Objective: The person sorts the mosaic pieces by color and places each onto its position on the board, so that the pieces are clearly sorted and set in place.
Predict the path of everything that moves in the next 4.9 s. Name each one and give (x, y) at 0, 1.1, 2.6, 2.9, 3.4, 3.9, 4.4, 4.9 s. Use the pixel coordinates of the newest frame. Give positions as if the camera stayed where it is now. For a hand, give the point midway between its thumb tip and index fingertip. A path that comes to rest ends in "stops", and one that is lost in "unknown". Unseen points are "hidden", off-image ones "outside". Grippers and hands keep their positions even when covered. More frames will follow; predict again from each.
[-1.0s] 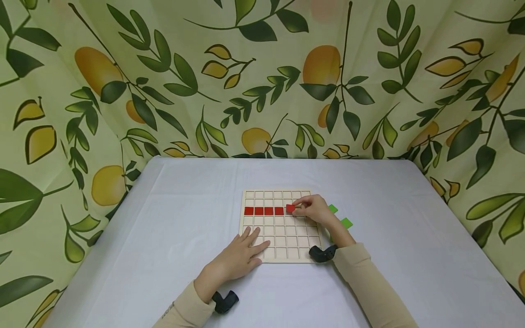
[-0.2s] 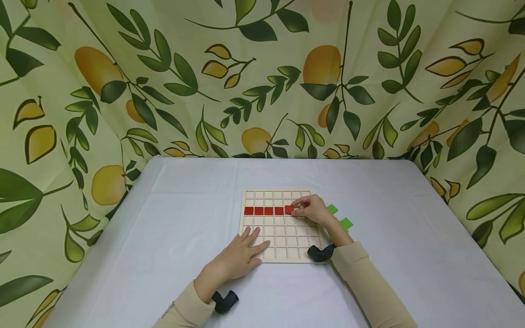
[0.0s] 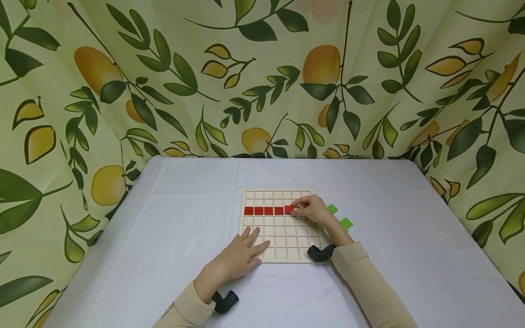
right hand: (295, 211) (294, 212) (308, 209) (311, 208) (318, 206) (323, 207) stops

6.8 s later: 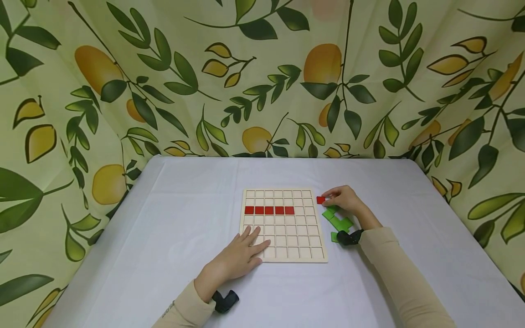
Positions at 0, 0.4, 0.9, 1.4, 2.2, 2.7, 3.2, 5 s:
red square tile: (321, 200) (321, 199) (321, 200) (319, 201) (314, 204) (310, 205) (308, 207) (300, 209)
right hand: (327, 201) (327, 201) (327, 201) (325, 203) (320, 205) (315, 206) (314, 207) (305, 210)

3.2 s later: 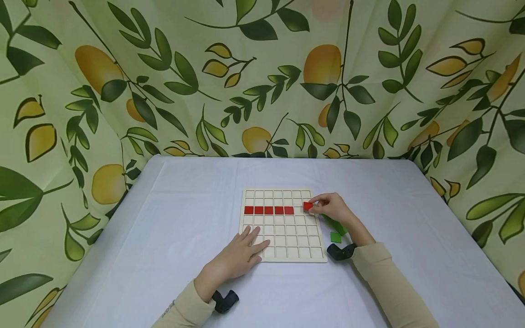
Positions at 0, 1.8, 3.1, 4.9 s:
right hand: (313, 207) (305, 210) (303, 211) (317, 220)

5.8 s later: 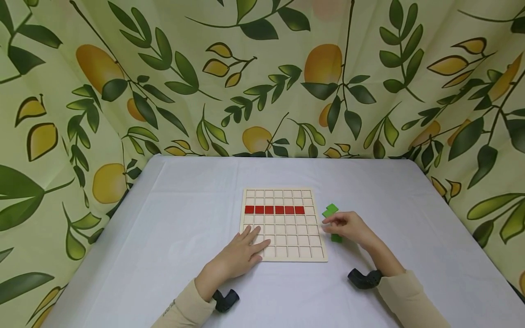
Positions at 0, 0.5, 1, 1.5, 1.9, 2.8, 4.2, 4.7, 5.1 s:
green square tile: (336, 238) (336, 238) (336, 238) (336, 237) (336, 236) (334, 236) (323, 229) (319, 226) (312, 226)
right hand: (327, 228) (332, 233) (338, 238) (340, 241) (342, 242) (340, 242) (329, 235) (326, 231) (319, 231)

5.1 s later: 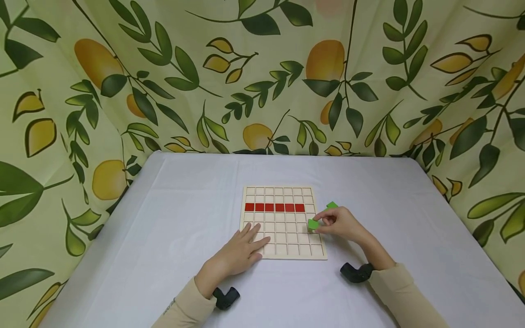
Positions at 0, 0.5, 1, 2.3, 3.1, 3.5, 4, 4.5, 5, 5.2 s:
green square tile: (313, 224) (304, 222) (297, 220) (281, 215) (270, 212) (265, 212) (260, 214) (255, 214) (251, 215) (250, 215)
right hand: (319, 229) (310, 227) (303, 225) (285, 219) (274, 216) (269, 216) (263, 217) (258, 217) (254, 219) (253, 219)

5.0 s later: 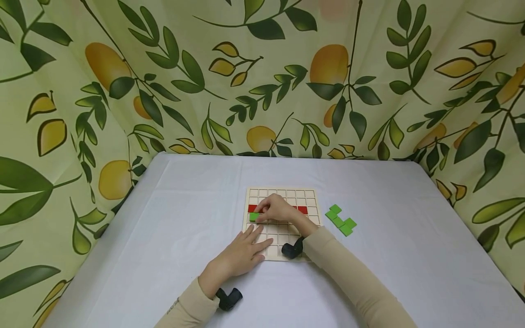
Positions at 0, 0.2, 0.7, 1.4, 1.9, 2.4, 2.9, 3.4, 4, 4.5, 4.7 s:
right hand: (257, 220) (255, 220) (255, 221) (255, 221) (261, 218) (270, 216) (276, 218) (285, 221) (294, 221) (304, 225) (308, 226)

